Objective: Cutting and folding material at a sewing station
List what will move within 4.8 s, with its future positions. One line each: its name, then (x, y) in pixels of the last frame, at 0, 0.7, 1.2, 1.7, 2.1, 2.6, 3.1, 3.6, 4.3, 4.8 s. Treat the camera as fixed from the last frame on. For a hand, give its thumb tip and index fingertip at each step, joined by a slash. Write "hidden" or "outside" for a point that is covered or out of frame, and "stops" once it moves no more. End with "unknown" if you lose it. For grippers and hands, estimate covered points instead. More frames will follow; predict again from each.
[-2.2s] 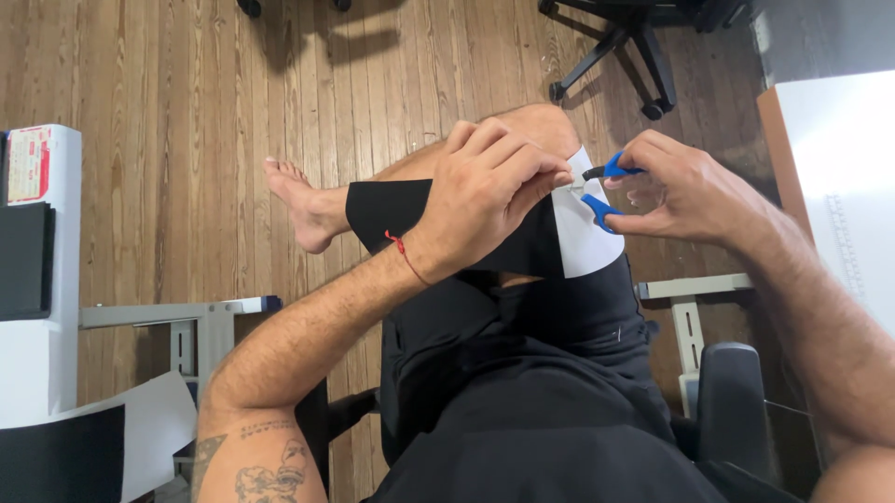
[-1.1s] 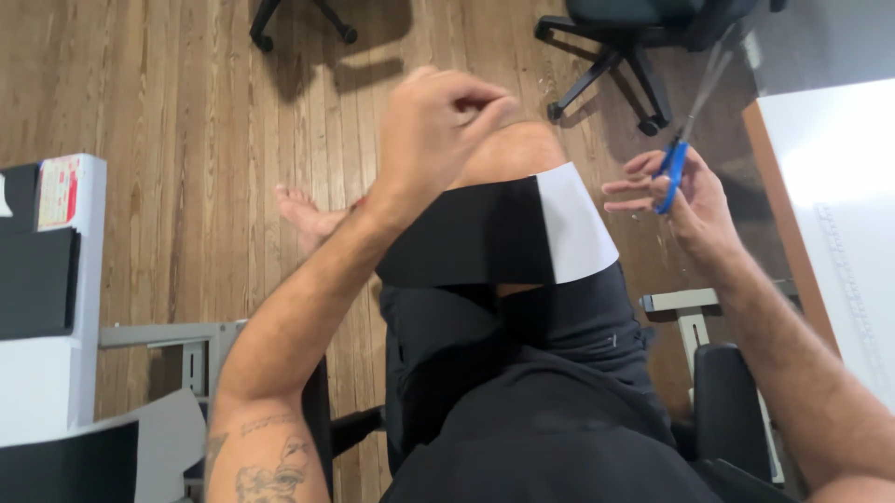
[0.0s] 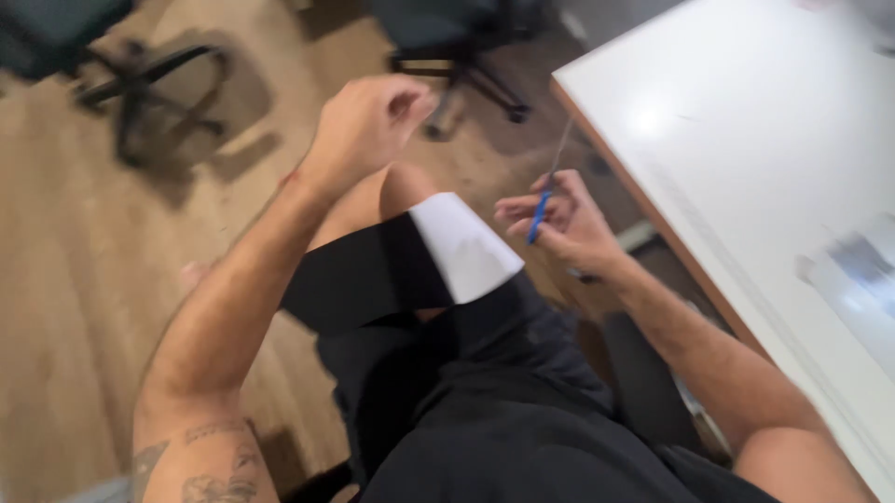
blue-handled scissors: (547, 191) (454, 144) (432, 121) (632, 122) (533, 210) (462, 180) (464, 178) (470, 161) (475, 218) (448, 268)
black and white fabric strip: (406, 265) (401, 241) (255, 239) (334, 171) (385, 259) (385, 262) (390, 263) (401, 265) (425, 286) (429, 335)
left hand: (426, 100)/(421, 111) (224, 276)/(212, 268) outside (7, 352)/outside (222, 339)/(229, 312) (354, 250)/(339, 229) (347, 226)/(345, 235) (367, 239)/(374, 235) (366, 275)/(366, 265) (356, 319)/(381, 301)
right hand: (522, 224)/(538, 195) (459, 188)/(467, 148) (442, 163)/(440, 123) (598, 117)/(607, 114) (532, 242)/(542, 211) (456, 226)/(459, 187) (457, 218)/(464, 188) (460, 206)/(480, 190) (472, 273)/(488, 245) (466, 312)/(471, 264)

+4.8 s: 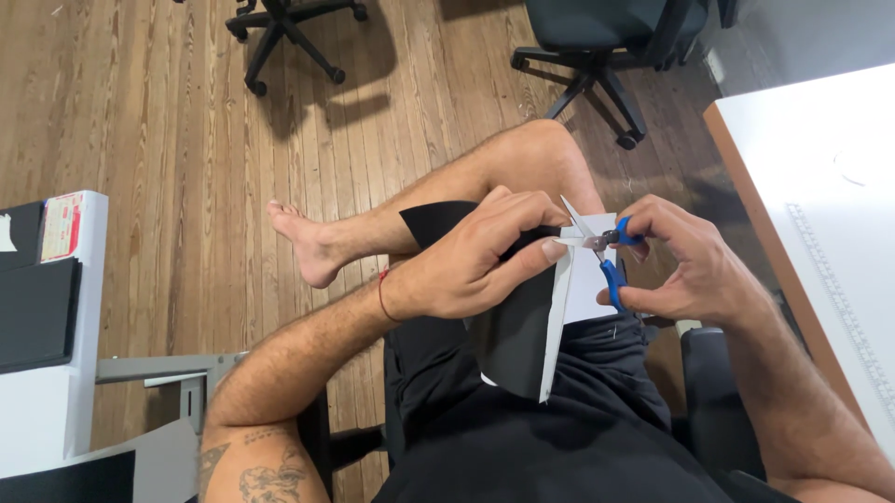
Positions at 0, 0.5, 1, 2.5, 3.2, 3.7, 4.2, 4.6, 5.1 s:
blue-handled scissors: (598, 245) (590, 245) (589, 246) (581, 247) (690, 213) (790, 63) outside (761, 124) hidden
black and white fabric strip: (524, 314) (517, 324) (521, 326) (509, 326) (525, 315) (555, 297) (550, 280) (652, 253) (528, 273)
left hand: (559, 246)/(574, 240) (557, 252)/(575, 249) (557, 253)/(563, 251) (553, 255)/(549, 256) (554, 252)/(559, 253) (493, 220)/(495, 223) (492, 207)/(498, 215) (701, 128)/(716, 141) (419, 282)/(413, 239)
right hand: (602, 293)/(628, 246) (587, 291)/(615, 243) (586, 284)/(619, 242) (577, 276)/(608, 249) (639, 291)/(619, 192) (738, 102)/(788, 84) outside (745, 173)/(706, 131) unknown

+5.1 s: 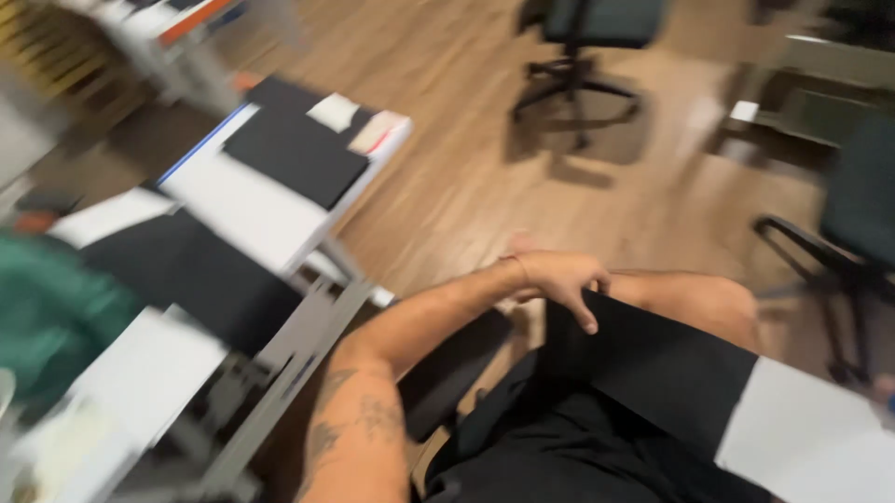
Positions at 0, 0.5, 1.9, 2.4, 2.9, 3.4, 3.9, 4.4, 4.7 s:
blue-handled scissors: hidden hidden hidden (690, 199) (797, 168) (809, 197) outside outside (872, 390)
black and white fabric strip: (713, 398) (582, 348) stops
black and white fabric strip: (196, 279) (196, 279) (188, 174) (565, 92) (605, 225) (607, 210) (667, 237) (716, 335) (665, 379)
left hand: (591, 334)/(604, 300) (296, 236)/(270, 234) (32, 144)/(42, 145) (568, 243)/(565, 210) (552, 154)/(546, 165) (628, 201)/(631, 116) (546, 110)/(553, 113) outside (824, 101)/(839, 54)

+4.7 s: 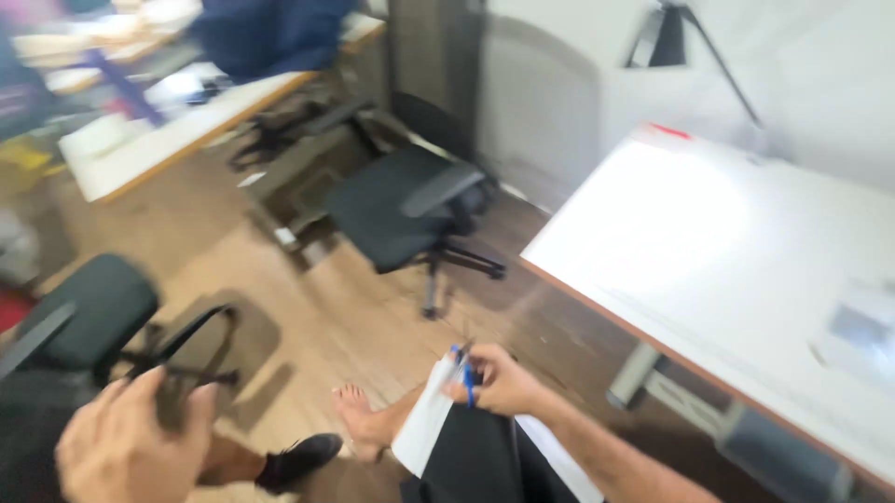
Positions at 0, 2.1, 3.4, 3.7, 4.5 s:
blue-handled scissors: (466, 370) (672, 215) (517, 366) (535, 382) (641, 447)
black and white fabric strip: (461, 440) (598, 246) (413, 295) (432, 349) (403, 496)
right hand: (444, 387)/(466, 381) (614, 233)/(630, 221) (487, 393)/(493, 357) (505, 405)/(511, 375) (610, 455)/(603, 434)

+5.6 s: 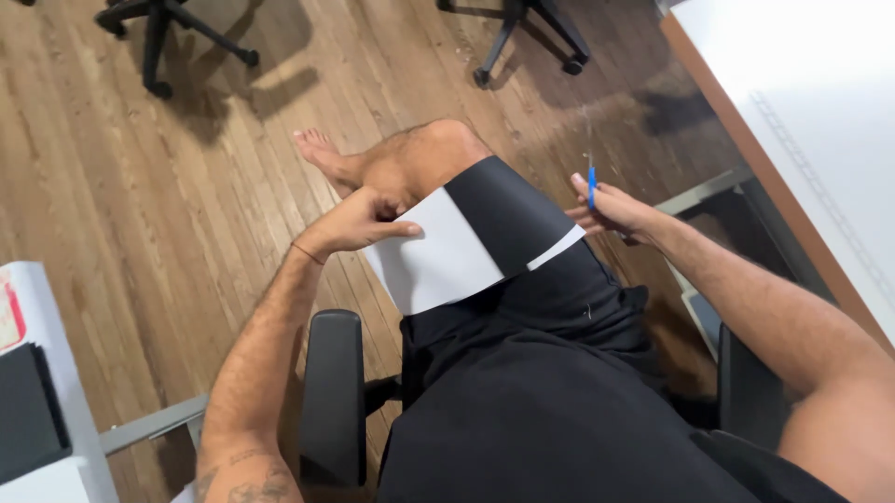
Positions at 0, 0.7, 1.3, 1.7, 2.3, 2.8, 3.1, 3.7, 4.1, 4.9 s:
blue-handled scissors: (590, 175) (432, 169) (348, 229) (370, 203) (396, 172) (214, 285) (243, 247) (284, 241) (216, 190) (448, 178)
black and white fabric strip: (468, 238) (396, 297) (372, 233) stops
black and white fabric strip: hidden hidden outside outside outside (105, 466) (263, 332) (308, 343) (296, 324) (447, 273)
left hand: (419, 232)/(403, 232) (361, 307)/(353, 304) (160, 342)/(149, 332) (118, 486)/outside outside outside outside outside (322, 373)/(150, 389) (420, 227)/(393, 235)
right hand: (570, 172)/(574, 200) (419, 224)/(406, 176) (353, 253)/(346, 212) unknown

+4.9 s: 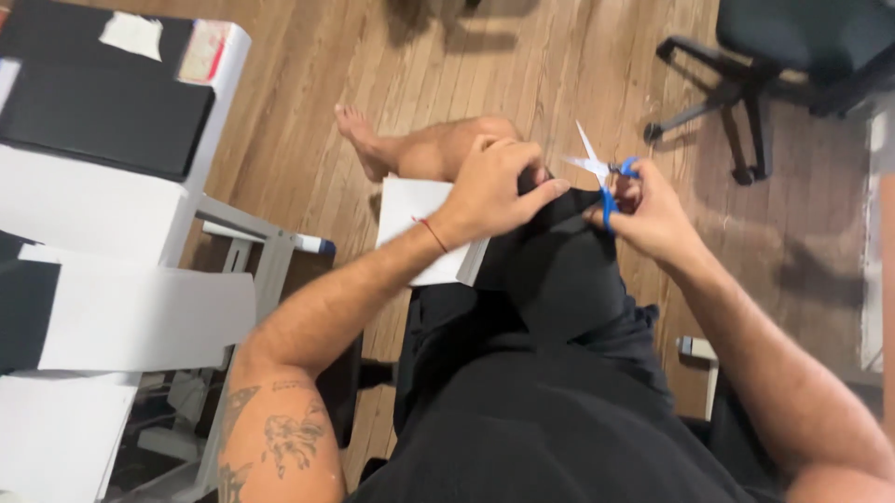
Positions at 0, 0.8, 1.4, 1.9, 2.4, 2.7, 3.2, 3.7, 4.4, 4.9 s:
blue-handled scissors: (603, 172) (576, 261) (584, 209) (541, 206) (540, 207) (547, 198) (534, 204) (538, 203) (534, 204) (540, 258)
black and white fabric strip: (538, 251) (523, 249) (514, 252) (510, 253) (508, 256) (508, 251) stops
left hand: (564, 188)/(538, 180) (504, 201)/(488, 197) (505, 192)/(485, 192) (503, 202)/(479, 203) (506, 194)/(484, 194) (494, 175)/(476, 178) (505, 188)/(484, 188) (500, 178)/(480, 183) (497, 184)/(478, 188) (483, 192)/(473, 195)
right hand: (587, 210)/(625, 181) (576, 284)/(565, 234) (597, 236)/(617, 205) (549, 235)/(586, 199) (563, 219)/(584, 199) (558, 230)/(587, 182) (540, 239)/(589, 197) (549, 232)/(585, 200) (543, 230)/(591, 212) (577, 244)/(539, 336)

